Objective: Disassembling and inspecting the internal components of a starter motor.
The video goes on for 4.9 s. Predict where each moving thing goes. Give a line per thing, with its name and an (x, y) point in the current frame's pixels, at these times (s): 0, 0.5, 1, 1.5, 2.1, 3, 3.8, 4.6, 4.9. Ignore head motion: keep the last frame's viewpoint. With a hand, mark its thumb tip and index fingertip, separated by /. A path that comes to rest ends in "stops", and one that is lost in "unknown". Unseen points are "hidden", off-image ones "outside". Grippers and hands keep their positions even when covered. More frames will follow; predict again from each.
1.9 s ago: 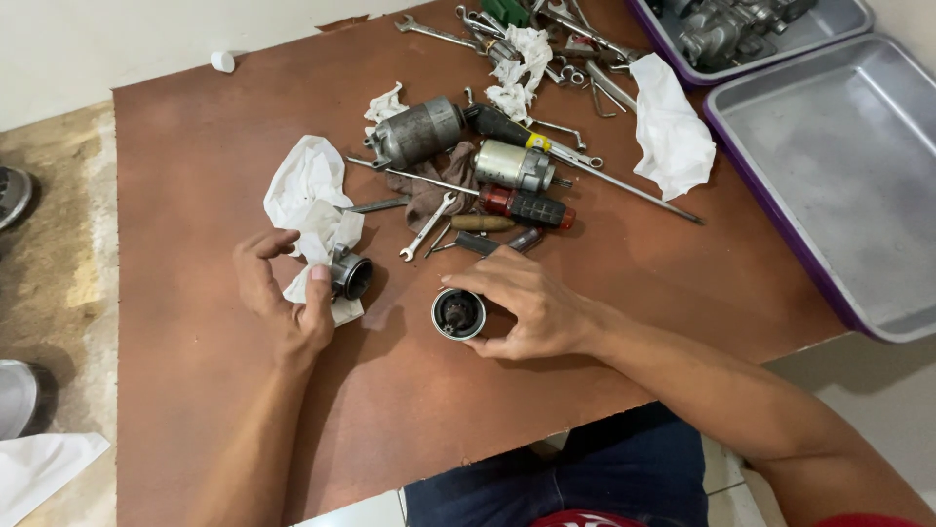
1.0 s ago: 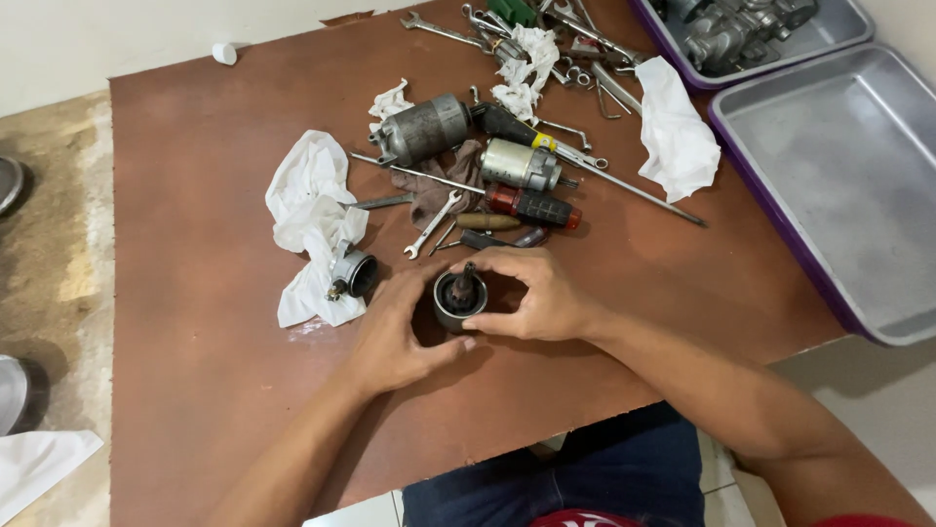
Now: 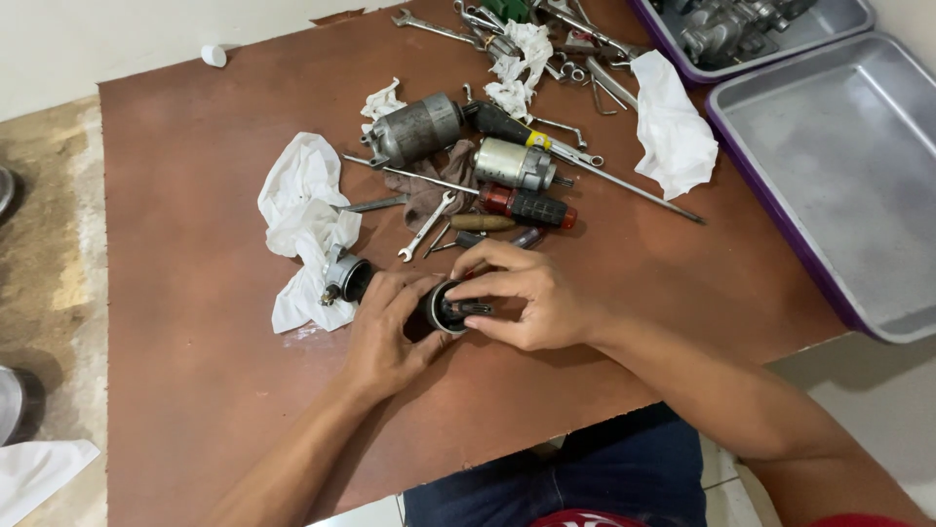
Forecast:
dark motor armature with shaft: (458, 307) (459, 299) (460, 304) (465, 316) (463, 286) (486, 300) (494, 308) (480, 309) (495, 286)
left hand: (456, 331)/(443, 278) (457, 326)/(440, 269) (465, 335)/(446, 277) (467, 346)/(457, 281) (433, 312)/(418, 278) (446, 309)/(448, 295) (451, 319)/(453, 321) (445, 311)/(443, 306) (446, 317)/(370, 249)
right hand: (465, 320)/(449, 296) (464, 304)/(460, 288) (465, 309)/(460, 297) (476, 320)/(464, 310) (477, 295)/(459, 271) (472, 313)/(502, 320) (463, 341)/(499, 330) (456, 336)/(498, 328) (470, 304)/(494, 315)

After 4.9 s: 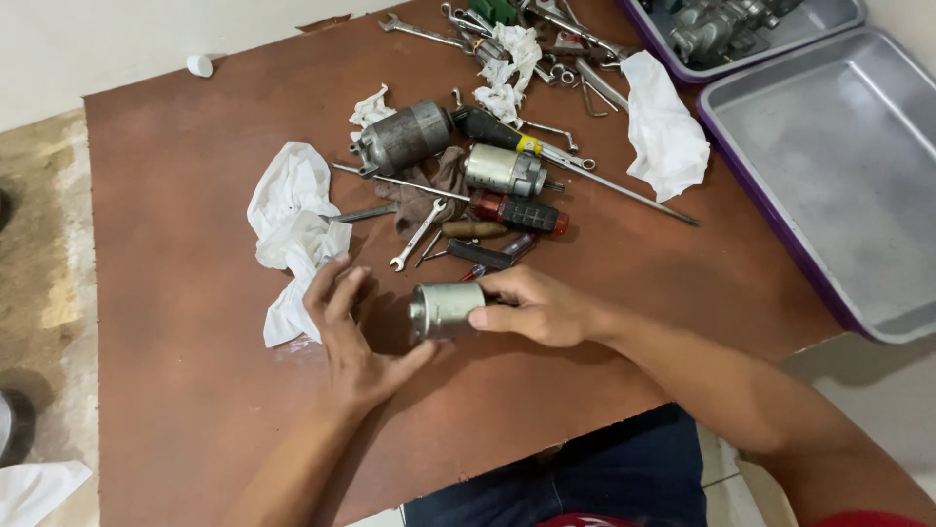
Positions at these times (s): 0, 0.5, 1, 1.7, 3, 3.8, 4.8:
silver cylindrical motor housing: (448, 309) (443, 340) (452, 361) (312, 337) (430, 361) stops
dark motor armature with shaft: (490, 299) hidden hidden (512, 333) (496, 313) (494, 316) (494, 325)
left hand: (441, 331)/(361, 265) (471, 370)/(455, 304) (474, 378)/(469, 316) (355, 370)/(325, 303) (464, 362)/(443, 333) (461, 367)/(444, 328) (461, 367)/(448, 320)
right hand: (466, 318)/(489, 327) (479, 329)/(502, 345) (471, 359)/(510, 367) (544, 335)/(530, 309) (511, 320)/(500, 297) (511, 323)/(498, 298) (509, 333)/(497, 307)

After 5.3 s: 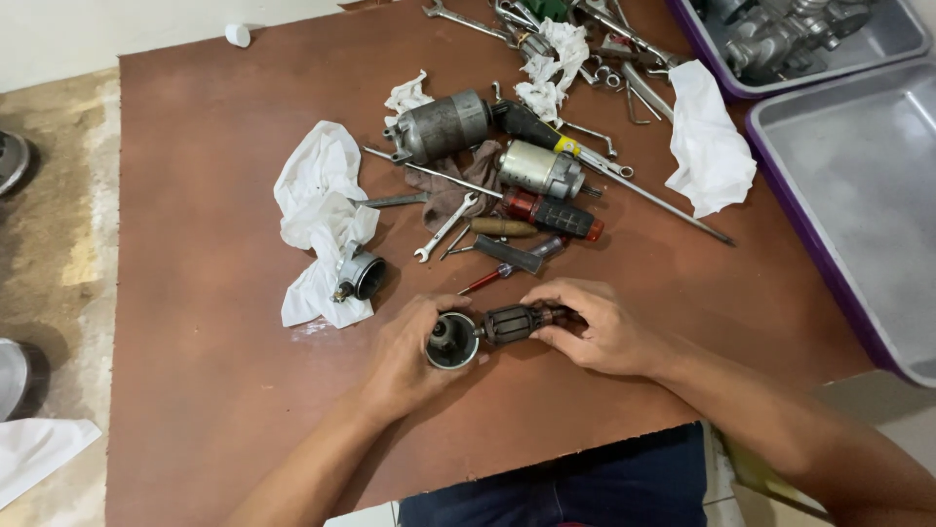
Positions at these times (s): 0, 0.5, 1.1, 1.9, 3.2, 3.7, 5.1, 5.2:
silver cylindrical motor housing: (452, 340) (450, 339) (453, 334) (457, 337) (460, 313) stops
dark motor armature with shaft: (515, 322) (513, 328) (513, 319) (516, 315) (520, 296) (517, 304) (531, 295) (532, 293)
left hand: (478, 360)/(470, 310) (475, 357)/(466, 311) (471, 353)/(455, 323) (485, 360)/(464, 299) (479, 349)/(459, 316) (487, 329)/(482, 311) (409, 285)/(405, 287) (392, 277)/(388, 290)
right hand: (530, 328)/(523, 297) (534, 338)/(537, 315) (536, 330)/(539, 304) (539, 319)/(537, 300) (548, 299)/(546, 286) (542, 309)/(542, 292) (559, 293)/(553, 277) (565, 291)/(559, 274)

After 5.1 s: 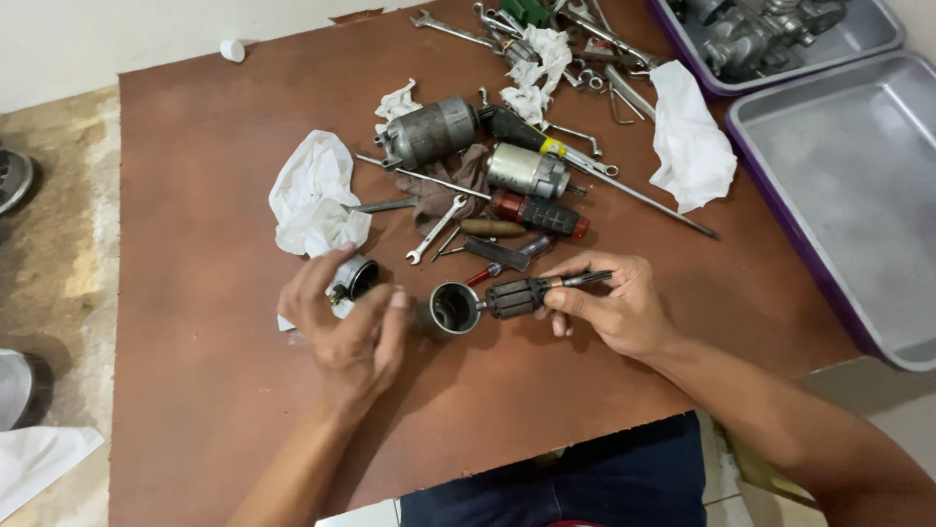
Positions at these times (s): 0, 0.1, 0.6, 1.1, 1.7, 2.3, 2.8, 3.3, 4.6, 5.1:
silver cylindrical motor housing: (450, 309) (450, 309) (450, 309) (449, 315) (460, 337) (463, 325) (467, 327) (469, 330) (453, 313) (452, 310)
dark motor armature with shaft: (521, 296) (521, 294) (525, 291) (517, 298) (515, 313) (493, 326) (486, 329) (481, 331) (472, 307) (471, 304)
left hand: (401, 288)/(398, 291) (384, 281)/(381, 293) (415, 303)/(394, 307) (468, 352)/(440, 282) (453, 355)/(459, 298) (456, 354)/(460, 292) (465, 351)/(459, 293) (466, 351)/(462, 293) (476, 341)/(456, 281) (474, 338)/(455, 278)
right hand: (547, 293)/(541, 278) (553, 290)/(547, 275) (557, 291)/(551, 274) (546, 300)/(543, 278) (541, 322)/(543, 293) (518, 337)/(519, 326) (525, 342)/(513, 327) (521, 348)/(505, 333) (476, 324)/(469, 302) (470, 325)/(475, 300)

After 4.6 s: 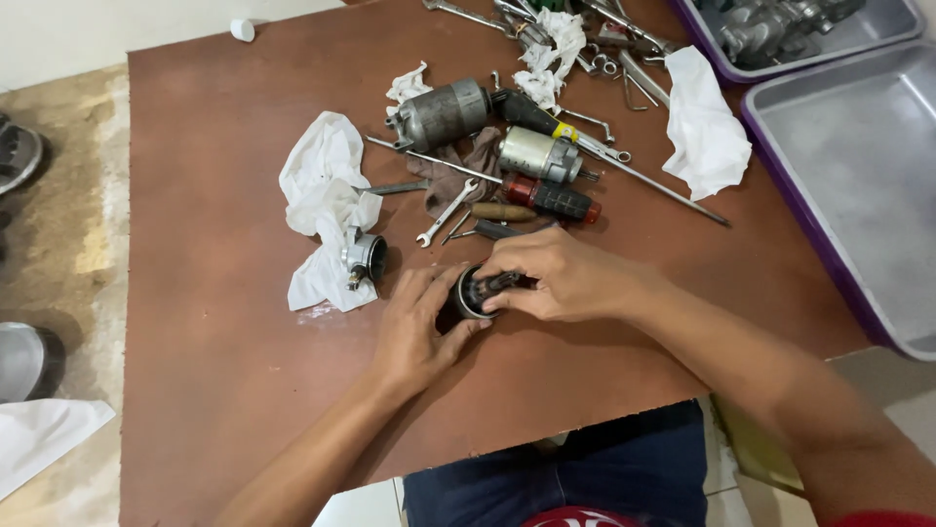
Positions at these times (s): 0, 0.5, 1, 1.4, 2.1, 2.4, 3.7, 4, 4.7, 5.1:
silver cylindrical motor housing: (465, 294) (465, 292) (471, 291) (469, 291) (468, 288) (467, 284) (464, 285) (465, 297) (467, 311) (469, 318)
dark motor armature with shaft: (486, 287) (484, 285) (486, 284) (485, 284) (482, 280) (473, 273) (464, 282) (465, 296) (470, 314) (470, 320)
right hand: (489, 305)/(483, 283) (483, 306)/(488, 281) (487, 288)/(485, 273) (478, 298)/(493, 276) (472, 292)/(491, 279) (496, 277)/(482, 256) (473, 312)/(467, 244) (465, 324)/(466, 259) (465, 329)/(461, 278) (468, 329)/(461, 283)

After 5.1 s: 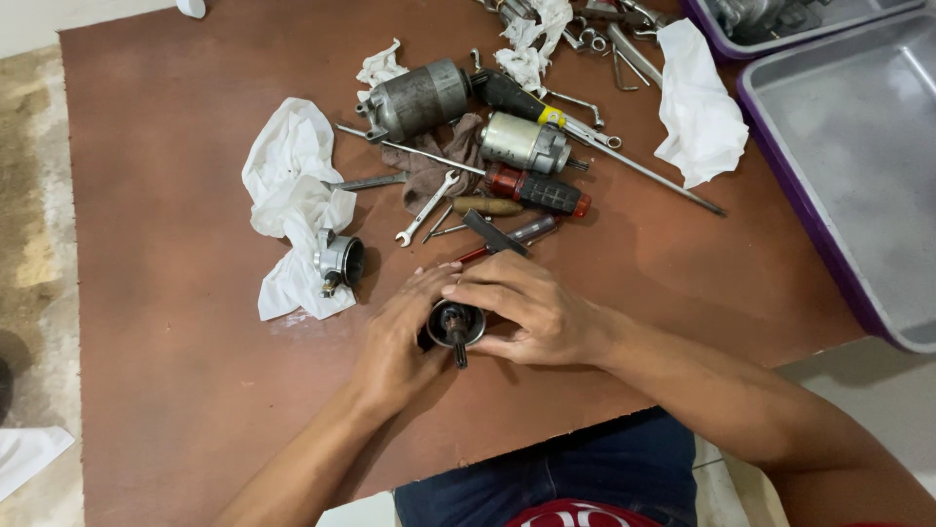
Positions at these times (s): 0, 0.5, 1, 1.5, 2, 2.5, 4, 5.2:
dark motor armature with shaft: (456, 325) (457, 326) (456, 326) (458, 329) (460, 328) (458, 324) (460, 304) (456, 299)
dark gray sharpening stone: (494, 234) (494, 234) (494, 234) (494, 234) (494, 234) (494, 234) (494, 234) (511, 270)
left hand: (456, 332)/(462, 275) (457, 332)/(461, 275) (457, 333)/(461, 275) (457, 330)/(459, 275) (460, 329)/(458, 272) (461, 324)/(455, 273) (488, 347)/(454, 288) (484, 344)/(447, 294)
right hand: (454, 336)/(445, 288) (454, 337)/(444, 289) (455, 337)/(443, 289) (463, 359)/(440, 310) (465, 341)/(445, 310) (466, 334)/(456, 316) (478, 293)/(456, 283) (496, 275)/(493, 261)

